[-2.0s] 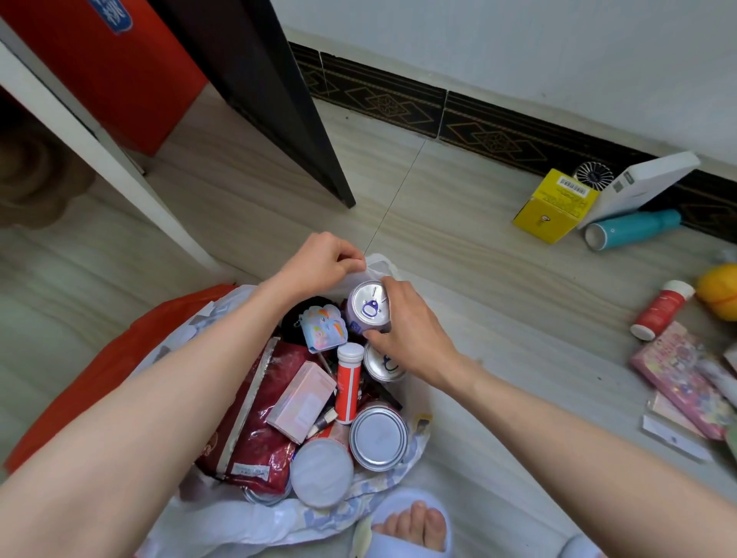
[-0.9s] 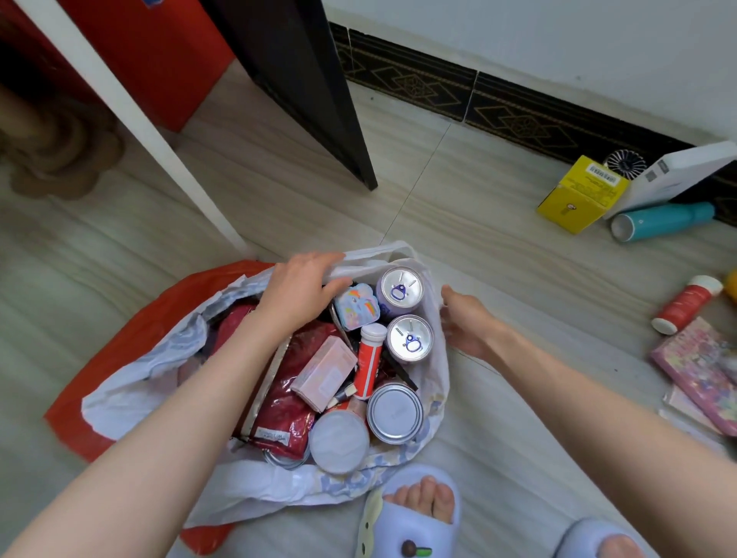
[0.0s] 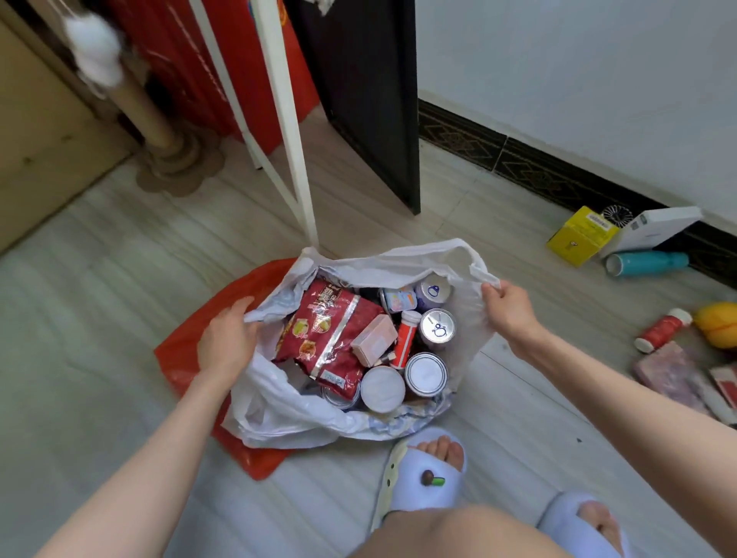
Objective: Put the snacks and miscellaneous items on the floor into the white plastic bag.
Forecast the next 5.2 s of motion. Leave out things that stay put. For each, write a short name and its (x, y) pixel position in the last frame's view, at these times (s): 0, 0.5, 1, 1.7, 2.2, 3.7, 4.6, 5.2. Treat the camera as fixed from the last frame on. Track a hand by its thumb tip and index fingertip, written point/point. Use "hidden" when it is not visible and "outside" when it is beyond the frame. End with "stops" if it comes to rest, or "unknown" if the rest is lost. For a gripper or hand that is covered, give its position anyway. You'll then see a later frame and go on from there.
white plastic bag: (351, 351) (362, 334) (428, 314) (444, 330) (454, 321) (446, 331) stops
pink cartoon-printed box: (670, 375) (670, 375) (670, 375) (670, 375) hidden (678, 397) outside (472, 349)
small white tube with black cap: (714, 398) (714, 398) (714, 398) (714, 398) hidden (691, 450) outside (568, 309)
left hand: (255, 323)/(249, 301) (273, 255)/(278, 257) (378, 213)/(383, 214) (349, 413)/(386, 387) (397, 416)/(411, 392) (644, 394)/(689, 360) outside (470, 386)/(429, 315)
right hand: (485, 283)/(479, 298) (536, 261)/(536, 296) (650, 285)/(648, 321) (630, 364)/(636, 366) (670, 390)/(687, 368) (707, 476)/(732, 464) outside (577, 327)/(585, 334)

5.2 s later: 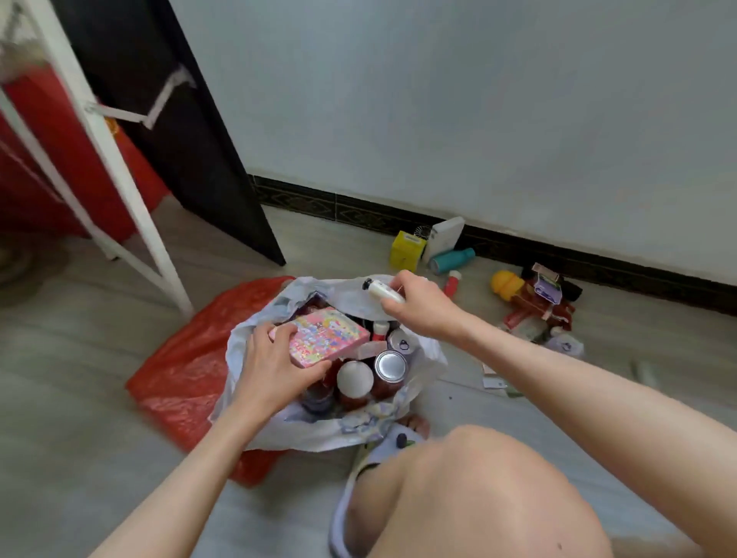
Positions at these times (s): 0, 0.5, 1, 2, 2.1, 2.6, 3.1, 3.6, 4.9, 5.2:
pink cartoon-printed box: (326, 336) (283, 387) (280, 408) (311, 402) stops
small white tube with black cap: (383, 291) (352, 346) (347, 355) (364, 341) stops
flat peach packet: (495, 374) (495, 374) (495, 374) (495, 374) (495, 374) (495, 374) (498, 357) (497, 358) (500, 243) (365, 274)
purple drink can: (564, 346) (564, 346) (564, 346) (564, 346) (564, 346) (564, 346) (558, 346) (556, 360) (555, 287) (452, 264)
left hand: (332, 364)/(294, 327) (288, 415)/(254, 393) (302, 406)/(264, 388) (380, 337)/(376, 303) (419, 315)/(416, 280) (529, 303)/(544, 276) (495, 375)/(498, 337) (492, 374)/(496, 338) (483, 224)/(477, 232) (343, 242)/(347, 240)
right hand: (380, 295)/(389, 299) (351, 355)/(352, 342) (347, 364)/(342, 354) (400, 314)/(402, 275) (442, 290)/(447, 246) (584, 321)/(599, 293) (552, 348)/(570, 332) (547, 361)/(568, 345) (552, 281)/(573, 257) (446, 259)/(461, 230)

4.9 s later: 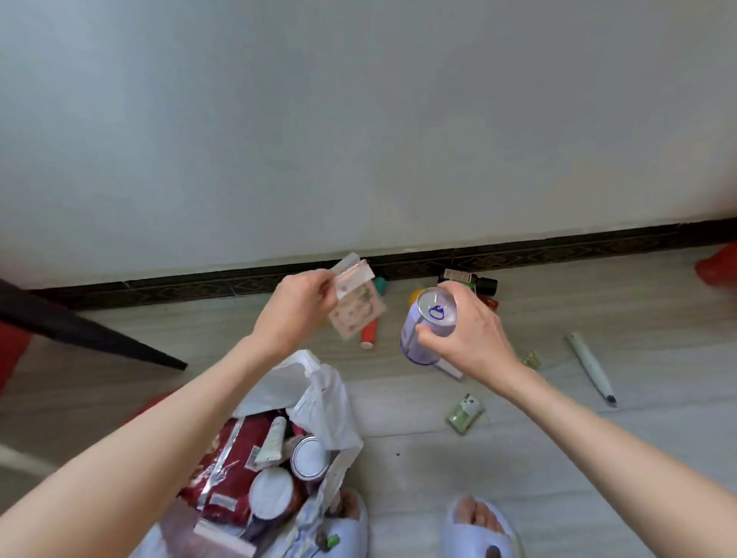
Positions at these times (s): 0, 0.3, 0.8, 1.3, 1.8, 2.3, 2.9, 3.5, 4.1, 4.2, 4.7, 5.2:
white plastic bag: (265, 460) (265, 460) (265, 460) (265, 460) (265, 460) (265, 460) (265, 460) (265, 460) (265, 460) (265, 460) (265, 460) (255, 479)
flat peach packet: (355, 299) (213, 390) (236, 456) (227, 453) (237, 465) stops
purple drink can: (427, 326) (288, 358) (270, 402) (259, 423) (269, 421) stops
green panda tube: (465, 413) (465, 413) (465, 413) (465, 413) (465, 413) (465, 413) (466, 412) (453, 402) (294, 345) (249, 366) (200, 448) (201, 454)
yellow-green patterned tube: (531, 361) (531, 361) (531, 361) (531, 361) (531, 361) (531, 361) (523, 368) (517, 381) (357, 325) (314, 334) (238, 429) (246, 437)
left hand: (328, 286)/(325, 296) (162, 372)/(176, 361) (192, 429)/(205, 421) (222, 481)/(227, 470) (233, 415)/(235, 395) (416, 345)/(419, 316) (469, 424)/(455, 398) (450, 398)/(447, 388) (296, 339)/(291, 319) (248, 358)/(242, 339) (183, 438)/(173, 436) (145, 512)/(86, 509)
right hand: (418, 324)/(435, 287) (273, 359)/(289, 312) (260, 417)/(269, 381) (250, 426)/(256, 400) (265, 412)/(269, 373) (486, 322)/(493, 290) (507, 373)/(517, 353) (516, 390)/(518, 384) (359, 336)/(359, 314) (318, 347)/(316, 322) (241, 428)/(242, 422) (290, 410)/(294, 367)

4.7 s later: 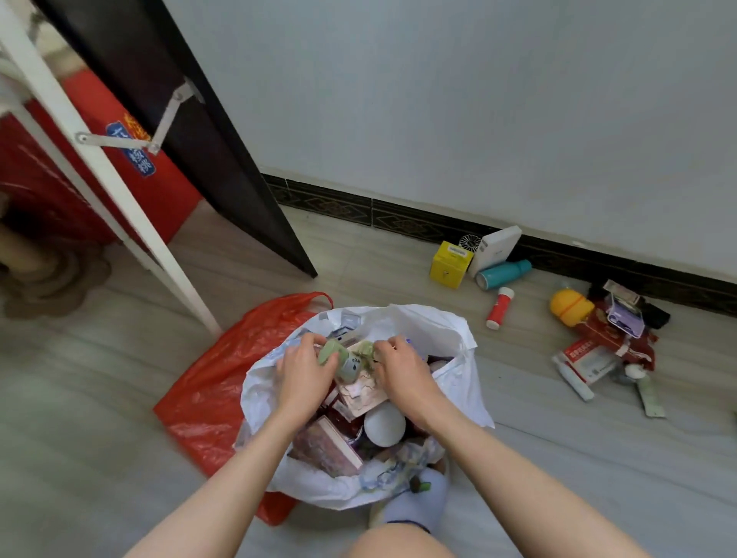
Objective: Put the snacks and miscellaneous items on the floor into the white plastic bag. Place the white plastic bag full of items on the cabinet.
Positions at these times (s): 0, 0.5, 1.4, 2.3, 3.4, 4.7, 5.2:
white plastic bag: (359, 405) (355, 402) (363, 392) (350, 394) (365, 392) (357, 385) (304, 385)
yellow-green patterned tube: (371, 357) (365, 373) stops
left hand: (337, 346)/(326, 340) (290, 392)/(245, 368) (272, 431)/(280, 419) (271, 406)/(271, 399) (277, 454)/(280, 445) (311, 468)/(318, 477) outside
right hand: (385, 360)/(383, 353) (436, 364)/(453, 325) (470, 347)/(472, 375) (472, 360)/(471, 380) (485, 365)/(490, 382) (500, 356)/(499, 373) (521, 172)/(557, 181)

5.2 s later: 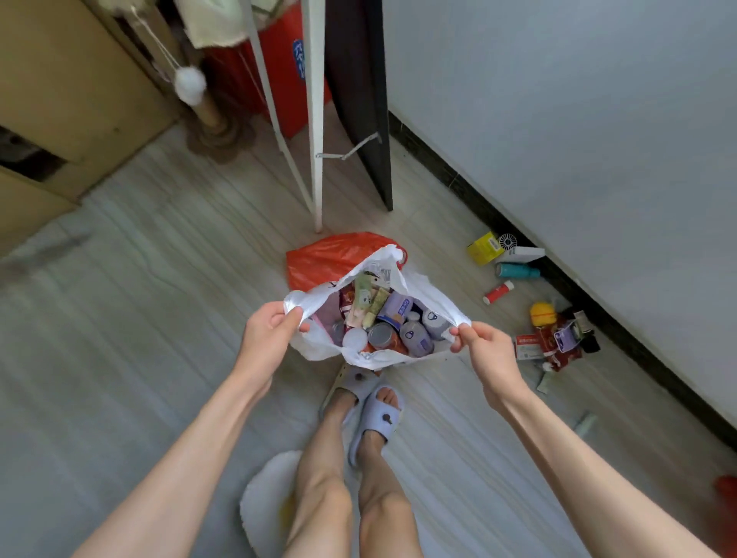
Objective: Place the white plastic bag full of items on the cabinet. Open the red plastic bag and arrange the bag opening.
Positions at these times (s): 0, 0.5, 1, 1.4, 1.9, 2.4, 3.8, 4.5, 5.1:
white plastic bag: (374, 313) (270, 383) outside outside hidden hidden outside outside outside
left hand: (299, 310)/(301, 314) outside unknown
right hand: (463, 326)/(456, 343) (256, 433)/(254, 531) unknown

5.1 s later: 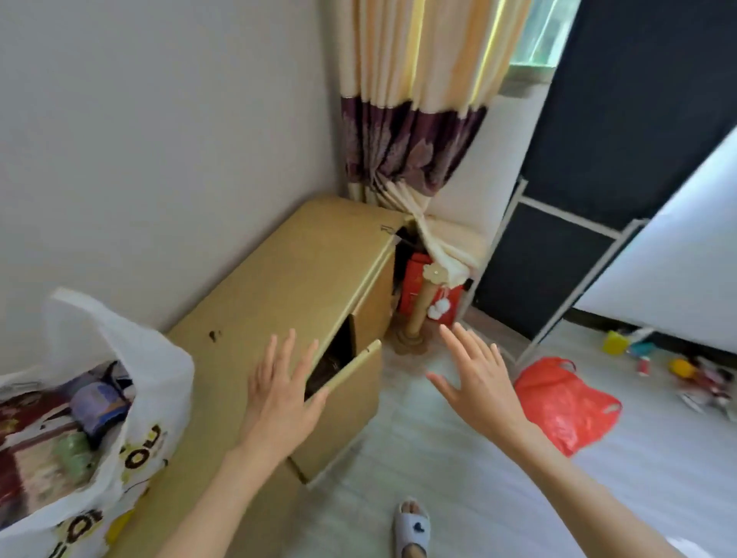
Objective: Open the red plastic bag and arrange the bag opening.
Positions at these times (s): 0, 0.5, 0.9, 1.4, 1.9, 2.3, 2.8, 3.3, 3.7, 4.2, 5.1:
red plastic bag: (564, 405) (564, 405) (564, 405) (564, 405) (564, 405) (564, 405) (564, 405) (563, 401) (629, 403) (729, 404) (736, 415)
left hand: (325, 384)/(313, 336) (643, 441)/(619, 394) outside outside outside outside (652, 440)/(643, 419) (619, 415)/(617, 414) (664, 369)/(660, 366) outside outside
right hand: (425, 370)/(440, 322) outside outside outside outside outside (702, 426)/(697, 419) (655, 432)/(656, 419) (694, 388)/(689, 383) outside outside

